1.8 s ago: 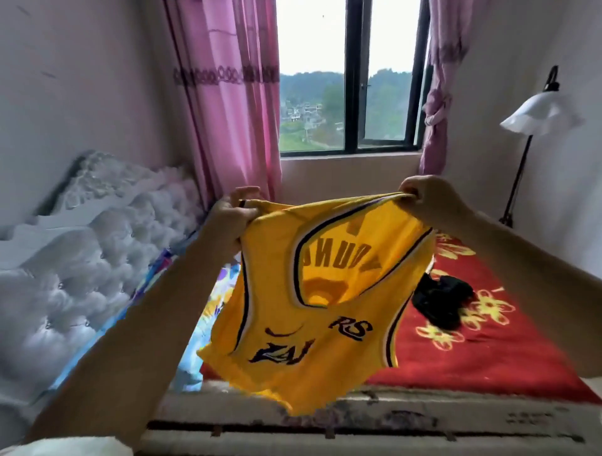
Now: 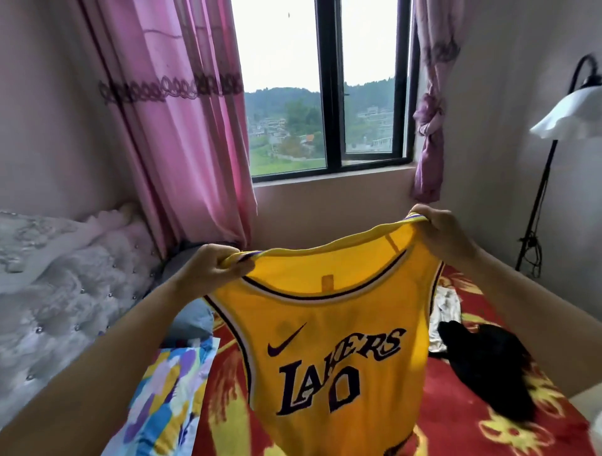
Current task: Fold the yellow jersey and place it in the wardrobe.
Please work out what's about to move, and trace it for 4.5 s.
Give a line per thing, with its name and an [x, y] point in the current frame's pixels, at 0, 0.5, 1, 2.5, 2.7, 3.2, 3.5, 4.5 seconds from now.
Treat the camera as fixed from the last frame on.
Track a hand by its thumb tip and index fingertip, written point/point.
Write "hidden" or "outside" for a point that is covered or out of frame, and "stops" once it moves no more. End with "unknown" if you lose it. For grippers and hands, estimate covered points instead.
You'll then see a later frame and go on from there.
yellow Lakers jersey: [334, 367] [320, 454] outside [298, 433] [300, 438] outside outside outside

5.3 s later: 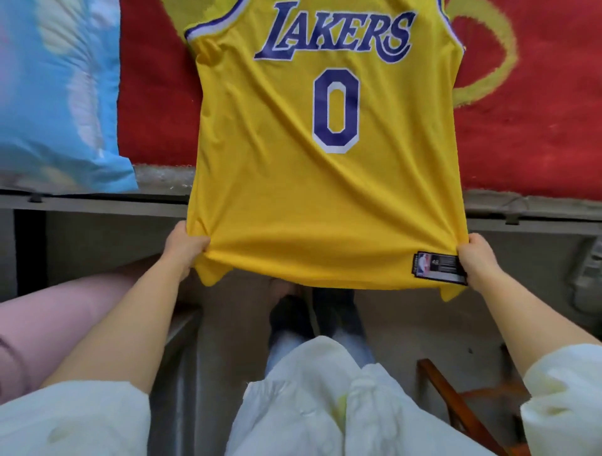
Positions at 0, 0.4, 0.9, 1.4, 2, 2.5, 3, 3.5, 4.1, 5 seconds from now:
yellow Lakers jersey: [329, 127] [329, 164] [328, 194] [309, 195] [355, 21] [346, 20] [339, 31] [343, 30] [337, 27] [327, 33]
left hand: [205, 243]/[199, 230] [197, 299]/[204, 288] [167, 338]/[176, 329] [99, 303]/[96, 277] outside outside outside outside [213, 117]/[197, 124] [173, 121]/[159, 103]
right hand: [459, 247]/[453, 244] [425, 313]/[431, 304] [461, 347]/[457, 344] [516, 275]/[515, 281] outside outside outside [433, 14]/outside [452, 151]/[448, 147] [482, 136]/[492, 138]

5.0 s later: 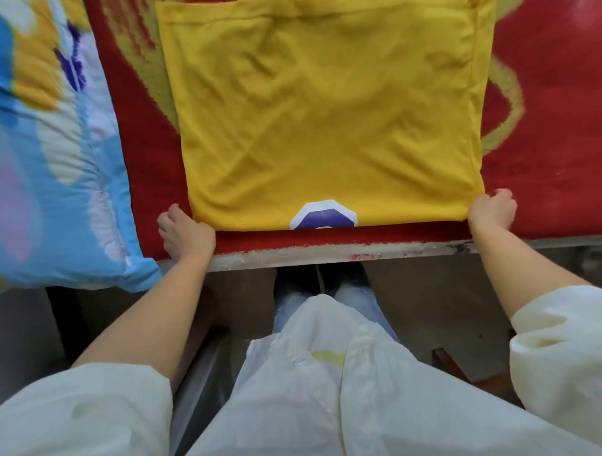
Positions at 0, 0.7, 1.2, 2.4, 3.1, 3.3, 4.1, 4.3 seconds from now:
yellow Lakers jersey: [329, 118] [380, 110] [407, 131] [271, 125] [254, 120] [253, 118] [256, 152] [248, 169]
left hand: [190, 225]/[173, 205] [443, 95]/[470, 71] [470, 39]/[464, 40] [197, 52]/[227, 45] [159, 187]/[203, 163] [191, 205]/[226, 183] [208, 227]/[221, 203] [199, 229]/[211, 212]
right hand: [491, 200]/[501, 195] [448, 196]/[450, 194] [452, 197]/[470, 200] [225, 248]/[224, 227] [293, 238]/[272, 211] [375, 222]/[322, 183] [340, 239]/[302, 205] [327, 234]/[322, 237]

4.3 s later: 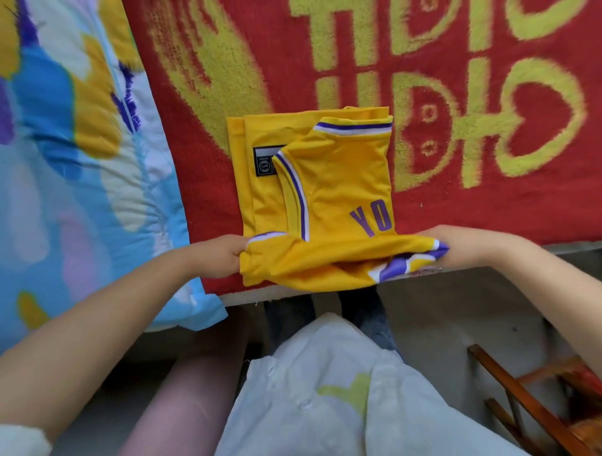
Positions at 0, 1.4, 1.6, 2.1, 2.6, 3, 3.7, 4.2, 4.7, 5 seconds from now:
yellow Lakers jersey: [320, 202] [319, 166] [316, 164] [315, 164] [316, 162] [317, 163] [276, 163] [283, 171] [331, 264] [319, 438]
left hand: [280, 269]/[282, 248] [282, 123]/[253, 135] [274, 115]/[249, 119] [306, 157]/[297, 130] [300, 152]/[279, 101] [322, 166]/[310, 128] [195, 160]/[215, 161] [286, 189]/[249, 165] [329, 290]/[297, 248] [328, 440]/[267, 407]
right hand: [407, 262]/[401, 265] [393, 147]/[385, 171] [390, 141]/[385, 167] [383, 116]/[358, 103] [381, 98]/[381, 83] [368, 162]/[380, 159] [264, 181]/[263, 158] [301, 160]/[300, 156] [334, 250]/[314, 211] outside/[275, 404]

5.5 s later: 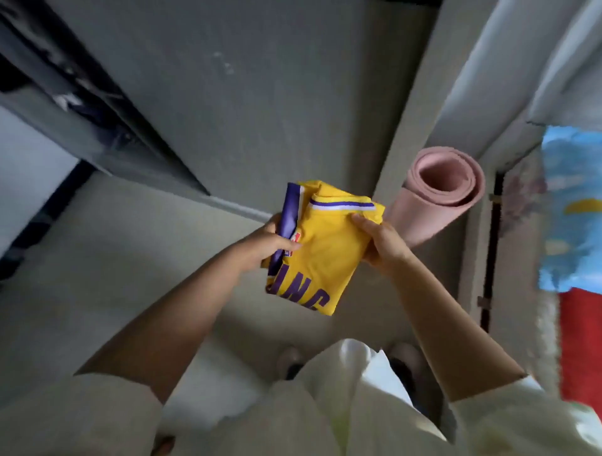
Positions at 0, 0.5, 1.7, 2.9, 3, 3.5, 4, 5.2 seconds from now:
yellow Lakers jersey: [320, 246] [75, 201] outside outside outside outside outside hidden
left hand: [304, 246]/[301, 217] [73, 208]/[68, 195] outside outside outside outside outside outside
right hand: [347, 215]/[345, 211] [86, 155]/[96, 155] outside outside outside outside outside outside

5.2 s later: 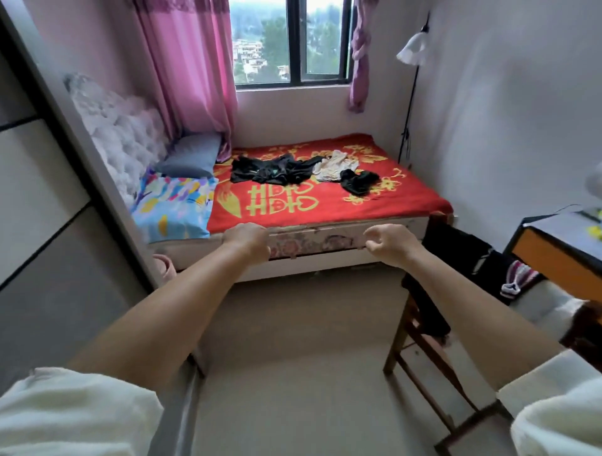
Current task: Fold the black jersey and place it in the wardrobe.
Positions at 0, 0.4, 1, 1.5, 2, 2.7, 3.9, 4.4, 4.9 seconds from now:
black jersey with red and white trim: [466, 268] [466, 268] [476, 281] [483, 266] [488, 251] [475, 252] [354, 160] [275, 142] [288, 144]
left hand: [263, 244]/[261, 249] [367, 210]/[366, 213] [495, 253]/[485, 257] [499, 245]/[513, 230] [496, 205]/[502, 197] [462, 211]/[445, 211] [292, 113]/[293, 114] [243, 105]/[242, 108] [265, 133]/[265, 134]
right hand: [366, 240]/[361, 235] [493, 250]/[496, 255] [519, 279]/[518, 281] [554, 237]/[548, 216] [533, 227]/[531, 224] [509, 213]/[522, 210] [370, 121]/[360, 120] [326, 140]/[325, 140] [311, 120]/[310, 123]

